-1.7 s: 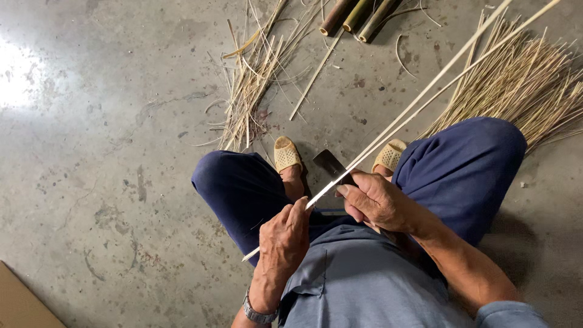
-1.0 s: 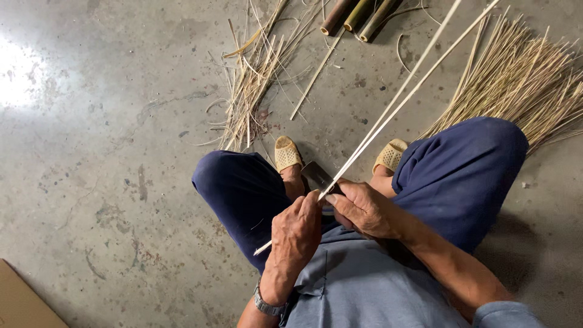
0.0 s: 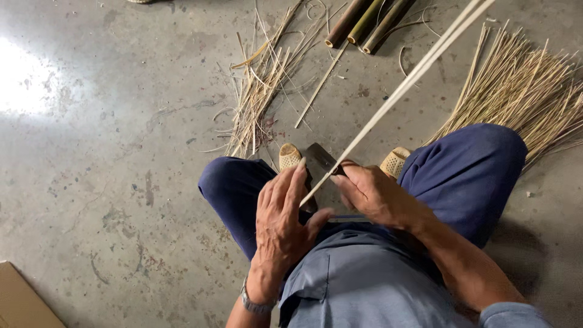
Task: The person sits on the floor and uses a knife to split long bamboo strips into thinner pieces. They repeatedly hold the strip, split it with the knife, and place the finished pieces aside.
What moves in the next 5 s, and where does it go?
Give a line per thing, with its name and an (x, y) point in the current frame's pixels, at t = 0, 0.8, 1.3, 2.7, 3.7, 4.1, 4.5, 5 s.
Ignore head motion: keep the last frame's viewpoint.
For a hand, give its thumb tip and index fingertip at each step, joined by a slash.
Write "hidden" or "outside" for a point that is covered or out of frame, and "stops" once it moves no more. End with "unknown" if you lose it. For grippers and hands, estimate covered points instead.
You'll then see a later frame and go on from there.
broad knife with wooden handle: (344, 179) (367, 177) (377, 176) (408, 182) (423, 159) (416, 187) (408, 205) (401, 208)
long bamboo strip: (397, 96) (335, 98) (195, 96) (214, 98) (335, 141) (373, 176) (371, 194) (366, 198)
pale bamboo sliver: hidden (385, 224) (190, 73) (286, 136) stops
left hand: (328, 212)/(300, 169) (333, 151)/(334, 136) (243, 92)/(242, 83) (248, 106)/(254, 104) (325, 151)/(332, 136) (366, 185)/(371, 167) (373, 198)/(373, 181) (368, 208)/(367, 187)
right hand: (339, 183)/(344, 191) (337, 170)/(339, 162) (362, 167)/(366, 170) (384, 162)/(387, 162) (421, 151)/(397, 137) (395, 195)/(382, 169) (388, 212)/(377, 194) (389, 215)/(374, 194)

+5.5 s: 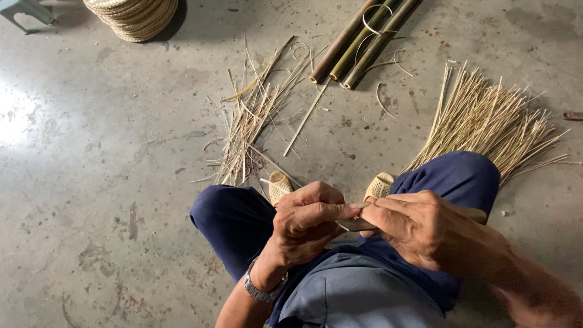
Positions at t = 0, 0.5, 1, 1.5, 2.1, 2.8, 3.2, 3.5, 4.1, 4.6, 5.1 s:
broad knife with wooden handle: (387, 221) (380, 220) (384, 213) (380, 212) (378, 210) (382, 208) (383, 213) (372, 217) (380, 217) (387, 213) (372, 218)
long bamboo strip: (353, 217) (350, 215) (351, 211) (356, 210) (355, 209) (355, 206) (355, 209) (361, 209) (371, 210) (383, 203) (392, 204)
left hand: (354, 225)/(356, 210) (348, 224)/(349, 207) (348, 220)/(347, 206) (351, 219)/(352, 198) (350, 220)/(350, 203) (345, 217)/(344, 206) (344, 220)/(343, 210) (353, 223)/(352, 209) (347, 220)/(346, 211) (344, 222)/(343, 208) (358, 224)/(355, 211)
right hand: (377, 235)/(365, 213) (364, 237)/(362, 219) (369, 230)/(367, 215) (369, 229)/(352, 211) (365, 227)/(355, 216) (368, 225)/(356, 215) (364, 227)/(357, 220) (362, 235)/(347, 221) (364, 232)/(351, 219) (371, 233)/(356, 219) (363, 237)/(350, 226)

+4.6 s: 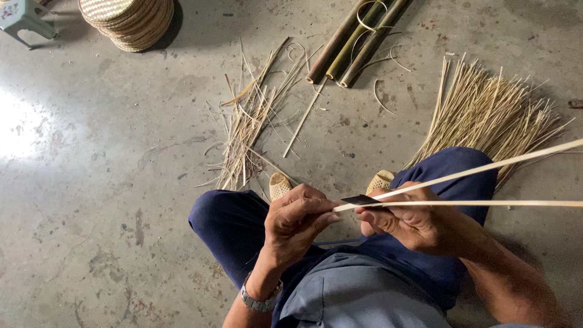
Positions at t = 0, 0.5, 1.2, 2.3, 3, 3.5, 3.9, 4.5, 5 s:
broad knife with wooden handle: (383, 207) (369, 212) (384, 207) (382, 206) (378, 204) (377, 197) (367, 203) (354, 207) (390, 188)
long bamboo strip: (378, 197) (387, 198) (418, 171) (426, 175) (437, 152) (438, 136) (436, 126) (440, 127) (379, 89)
thin flexible bamboo strip: hidden hidden hidden (454, 203) (460, 209) (456, 199) (456, 218) (452, 249) (460, 186)
left hand: (339, 217)/(338, 203) (353, 219)/(349, 206) (343, 222)/(338, 209) (336, 228)/(332, 201) (343, 225)/(337, 196) (329, 219)/(328, 206) (330, 214)/(328, 204) (332, 210)/(333, 198) (330, 196)/(334, 193)
right hand: (367, 227)/(351, 214) (360, 232)/(347, 220) (365, 226)/(350, 212) (364, 224)/(347, 213) (361, 219)/(344, 207) (356, 213)/(341, 204) (346, 216)/(331, 207) (351, 220)/(333, 213) (377, 174)/(367, 174)

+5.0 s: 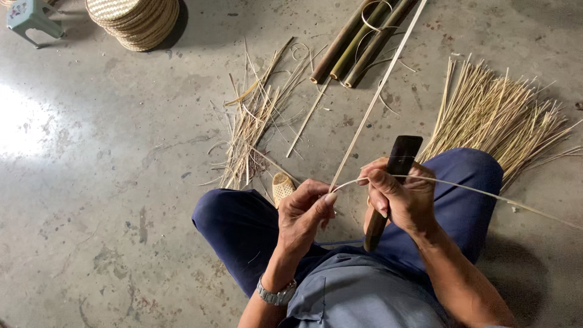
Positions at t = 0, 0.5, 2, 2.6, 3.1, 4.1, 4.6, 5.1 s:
broad knife with wooden handle: (390, 190) (397, 187) (454, 161) (429, 166) (442, 145) (492, 181) (499, 145) (503, 135)
long bamboo strip: (379, 91) (345, 100) (223, 125) (235, 106) (221, 145) (274, 71) (413, 61) (448, 26)
thin flexible bamboo strip: (460, 187) (435, 184) (433, 142) (436, 140) (429, 125) (470, 193) (475, 108) (500, 62)
left hand: (330, 197)/(335, 194) (320, 188)/(325, 182) (281, 182)/(290, 171) (293, 178)/(299, 178) (269, 186)/(274, 190) (314, 168)/(317, 160) (429, 169)/(436, 147) (385, 130)/(385, 117)
right hand: (377, 175)/(367, 176) (386, 173)/(379, 175) (457, 130)/(450, 143) (421, 131)/(419, 140) (441, 112)/(439, 117) (464, 168)/(465, 174) (459, 124)/(462, 125) (488, 102)/(463, 108)

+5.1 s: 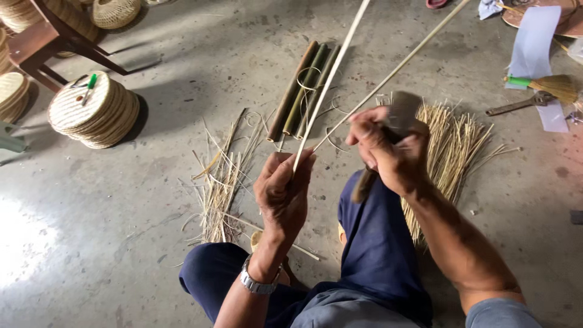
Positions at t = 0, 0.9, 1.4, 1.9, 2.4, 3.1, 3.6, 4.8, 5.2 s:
broad knife with wooden handle: (386, 144) (383, 166) (380, 172) (358, 180) (392, 170) (383, 181) (379, 184) (488, 150) (471, 205)
long bamboo strip: (328, 82) (276, 97) (325, 85) (315, 82) (265, 82) (288, 86) (243, 98) (135, 151) (211, 120)
thin flexible bamboo strip: (369, 97) (264, 163) (287, 180) (300, 156) (278, 152) (273, 166) (282, 139) (470, 146) (444, 158)
left hand: (313, 160)/(308, 150) (255, 169)/(250, 168) (254, 172)/(258, 161) (301, 164)/(306, 158) (273, 161)/(276, 160) (274, 156)/(289, 135) (260, 136)/(274, 133) (164, 168)/(179, 164) (245, 215)/(251, 206)
right hand: (365, 124)/(357, 132) (363, 155)/(365, 160) (359, 172)/(365, 180) (333, 186)/(335, 187) (375, 168)/(377, 165) (363, 188)/(370, 191) (363, 188)/(373, 192) (462, 125)/(461, 128) (443, 171)/(456, 180)

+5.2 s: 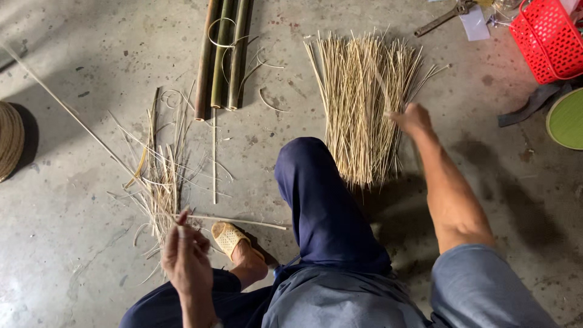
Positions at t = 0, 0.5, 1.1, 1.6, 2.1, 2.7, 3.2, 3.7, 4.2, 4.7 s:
broad knife with wooden handle: (417, 141) (345, 137) (326, 116) (349, 85) (363, 100) (320, 183) (268, 243) (271, 248) (269, 252) (268, 245)
long bamboo strip: (91, 135) (311, 119) (301, 106) (281, 135) (270, 155) (178, 255) (234, 254) (239, 261) (237, 264) (240, 256)
left hand: (184, 232)/(189, 219) (269, 235)/(272, 224) (247, 240)/(249, 233) (197, 255)/(189, 245) (179, 252)/(182, 247) (182, 284)/(176, 249) (241, 260)/(225, 250) (245, 267)/(229, 256) (243, 272)/(227, 259) (242, 265)/(235, 248)
right hand: (387, 112)/(400, 119) (325, 115)/(313, 107) (301, 92)/(303, 94) (329, 56)/(335, 55) (350, 62)/(349, 55) (295, 171)/(288, 175) (265, 258)/(234, 243) (266, 263)/(250, 255) (264, 274)/(249, 261) (268, 267)/(250, 254)

